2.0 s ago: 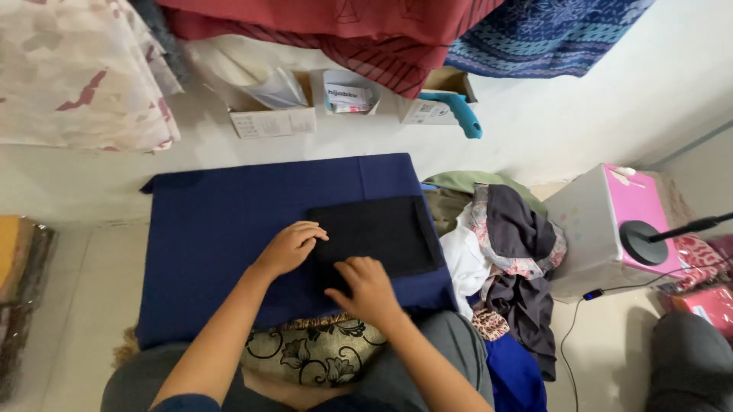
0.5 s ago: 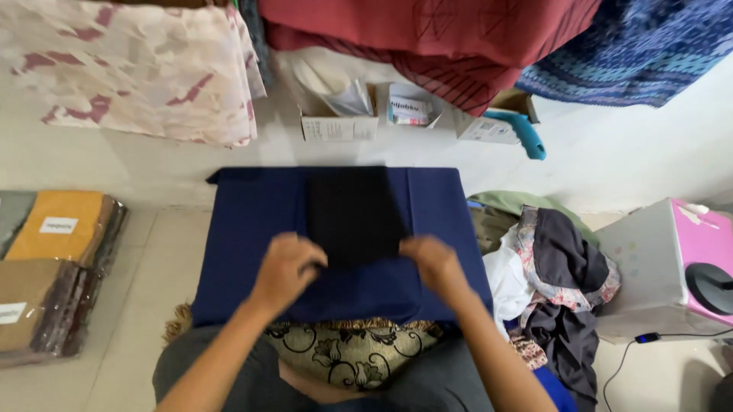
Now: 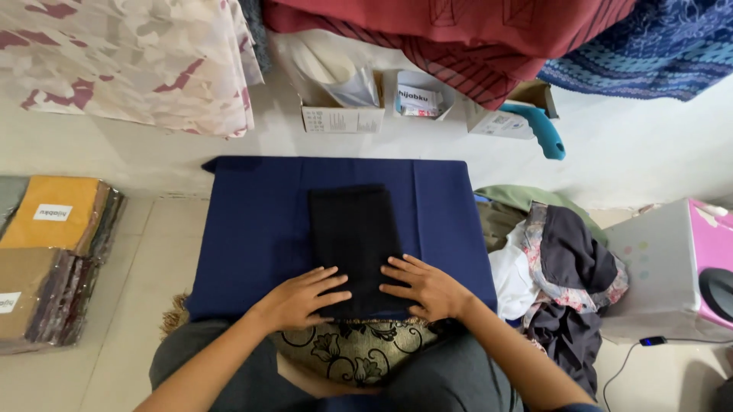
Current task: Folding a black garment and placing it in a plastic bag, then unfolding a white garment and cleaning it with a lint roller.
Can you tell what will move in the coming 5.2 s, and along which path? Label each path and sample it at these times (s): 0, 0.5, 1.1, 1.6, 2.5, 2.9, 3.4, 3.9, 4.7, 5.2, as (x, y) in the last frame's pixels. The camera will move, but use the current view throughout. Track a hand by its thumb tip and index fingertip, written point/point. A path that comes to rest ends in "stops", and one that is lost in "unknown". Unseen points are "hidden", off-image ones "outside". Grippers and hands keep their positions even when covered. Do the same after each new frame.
black folded garment: (355, 250) (353, 213) (347, 212) (360, 218) (356, 237) (343, 241) (367, 254) (448, 268) (438, 274) (437, 275)
clear plastic bag: hidden hidden hidden hidden hidden hidden hidden hidden (343, 84) (370, 123)
left hand: (334, 316)/(351, 294) (316, 190)/(311, 198) (330, 192)/(303, 196) (331, 235)/(327, 223) (332, 225)/(317, 228) (333, 225)/(318, 225) (353, 216)/(352, 210) (352, 125)/(346, 103) (356, 90)/(347, 89) (370, 149)/(362, 142)
right hand: (405, 304)/(380, 286) (388, 186)/(388, 190) (371, 185)/(389, 191) (398, 228)/(407, 213) (388, 214)/(388, 198) (346, 230)/(346, 203) (370, 246)/(372, 225) (454, 255)/(451, 236) (445, 262)/(442, 243) (445, 263)/(442, 244)

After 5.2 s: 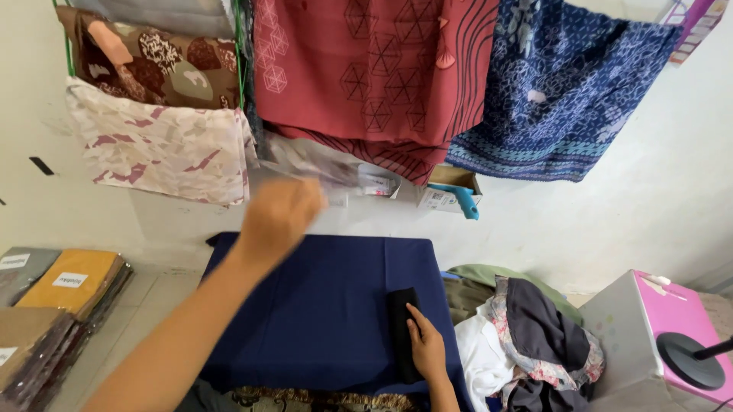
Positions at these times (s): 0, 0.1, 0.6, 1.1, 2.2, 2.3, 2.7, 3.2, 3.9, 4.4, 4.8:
black folded garment: (404, 334) (405, 334) (406, 335) (406, 342) (370, 330) (370, 330) (365, 330) (364, 340) (352, 346) (340, 348) (327, 333)
clear plastic bag: (318, 177) (317, 220) (293, 306) (301, 308) (293, 317) (293, 317) (293, 312) (289, 302) (298, 283) (286, 305) (286, 292)
left hand: (319, 194)/(314, 189) (327, 259)/(321, 255) (278, 347)/(278, 336) (331, 351)/(320, 346) (335, 320)/(335, 318) (334, 318)/(334, 318) (332, 307)/(330, 308) (332, 305)/(333, 308) (260, 302)/(263, 306) (327, 335)/(319, 336) (295, 319)/(293, 327)
right hand: (410, 322)/(409, 305) (410, 322)/(409, 304) (414, 322)/(411, 305) (413, 322)/(411, 306) (369, 324)/(361, 313) (370, 325)/(362, 315) (365, 326)/(354, 321) (355, 333)/(334, 306) (352, 330)/(341, 310) (331, 336)/(329, 300) (332, 329)/(321, 297)

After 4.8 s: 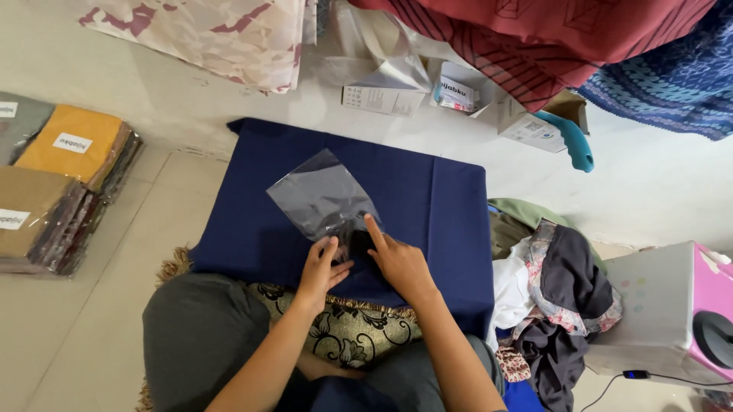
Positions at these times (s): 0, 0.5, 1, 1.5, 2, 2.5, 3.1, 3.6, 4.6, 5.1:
black folded garment: (366, 254) (365, 247) (372, 241) (369, 243) (354, 232) (354, 236) (331, 211) (318, 200) (327, 215) (343, 223)
clear plastic bag: (325, 204) (324, 205) (331, 204) (329, 207) (325, 208) (325, 208) (327, 208) (323, 205) (334, 217) (357, 226)
left hand: (336, 237)/(326, 238) (364, 251)/(326, 237) (341, 241)/(318, 235) (342, 247)/(313, 235) (335, 251)/(307, 237) (359, 237)/(365, 208) (356, 239)/(363, 213) (356, 232)/(364, 207) (343, 215)/(338, 190) (342, 218)/(342, 190)
right hand: (372, 250)/(366, 217) (367, 250)/(368, 214) (363, 265)/(381, 217) (366, 294)/(354, 260) (355, 284)/(349, 248) (351, 298)/(358, 251) (338, 267)/(339, 234) (327, 251)/(327, 223) (359, 264)/(350, 237) (344, 219)/(357, 194)

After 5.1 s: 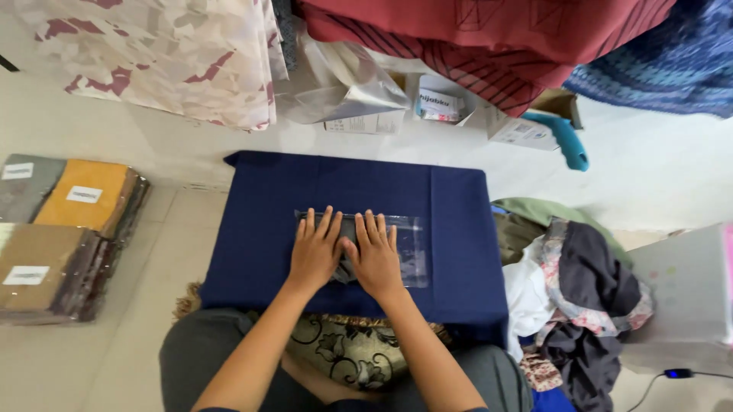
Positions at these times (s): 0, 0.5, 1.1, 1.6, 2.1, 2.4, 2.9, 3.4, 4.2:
black folded garment: (345, 247) (346, 249) (341, 252) (359, 215) (356, 251) (361, 243) stops
clear plastic bag: (360, 248) (357, 251) (354, 252) (373, 212) (367, 250) stops
white hijabku label card: hidden hidden hidden hidden hidden hidden hidden (434, 106) (461, 189)
left hand: (344, 241)/(341, 214) (347, 245)/(342, 217) (330, 226)/(335, 207) (330, 233)/(330, 215) (349, 241)/(345, 223) (361, 243)/(347, 216) stops
right hand: (345, 243)/(356, 216) (343, 250)/(369, 221) (393, 225)/(394, 205) (433, 218)/(431, 217) (400, 252)/(398, 240) (374, 241)/(386, 215) (372, 242)/(382, 217) (441, 119)/(443, 102) (463, 192)/(468, 201)

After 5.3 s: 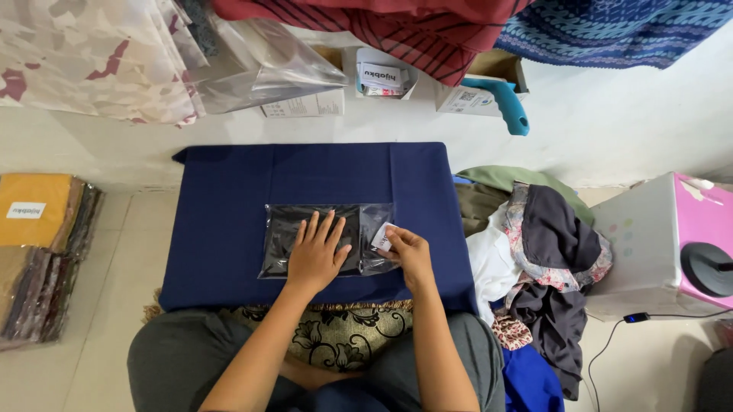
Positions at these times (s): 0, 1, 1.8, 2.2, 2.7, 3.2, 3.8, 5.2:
white hijabku label card: (384, 237) (378, 233) (370, 239) (361, 237) (355, 237) (344, 236) (333, 232) (327, 232)
left hand: (350, 245)/(344, 219) (350, 246)/(339, 215) (347, 248)/(336, 216) (343, 250)/(339, 224) (343, 259)/(345, 239) (326, 248)/(325, 231) (329, 248)/(313, 220) (328, 248)/(312, 221)
right hand: (386, 230)/(387, 229) (368, 222)/(377, 233) (361, 233)/(369, 226) (363, 230)/(370, 219) (367, 237)/(379, 216) (362, 234)/(376, 211) (352, 233)/(362, 211) (349, 238)/(368, 213)

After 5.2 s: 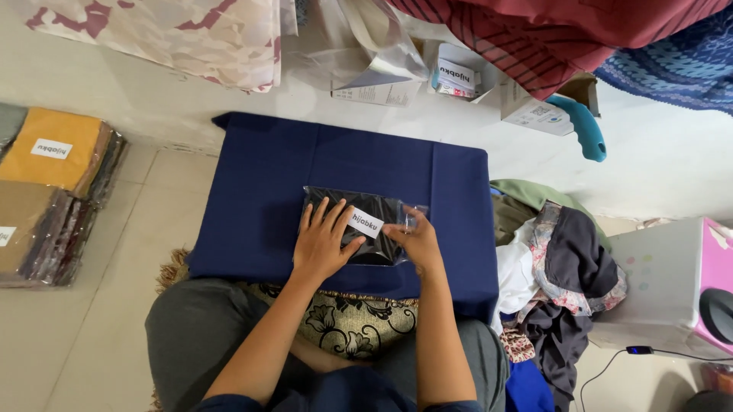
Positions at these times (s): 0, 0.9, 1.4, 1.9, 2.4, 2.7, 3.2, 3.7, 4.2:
black folded garment: (347, 227) (348, 226) (348, 227) (346, 221) (400, 200) (389, 217) (383, 216) stops
clear plastic bag: (360, 228) (360, 226) (368, 229) (366, 222) (406, 193) (394, 205) (378, 222) (376, 233) (379, 224)
white hijabku label card: (364, 222) (356, 219) (356, 219) (350, 212) (383, 207) (383, 221) hidden hidden hidden
left hand: (365, 238)/(352, 208) (366, 238)/(353, 208) (364, 237)/(351, 209) (388, 209)/(391, 187) (395, 193)/(398, 176) (381, 179)/(373, 164) (357, 238)/(355, 237) (338, 265)/(335, 265) (342, 247)/(337, 250)
right hand: (386, 231)/(405, 209) (379, 227)/(396, 205) (434, 242)/(450, 224) (452, 266)/(454, 255) (423, 215)/(446, 184) (432, 187)/(436, 178) (405, 244)/(397, 245) (406, 284)/(399, 278) (402, 265)/(403, 262)

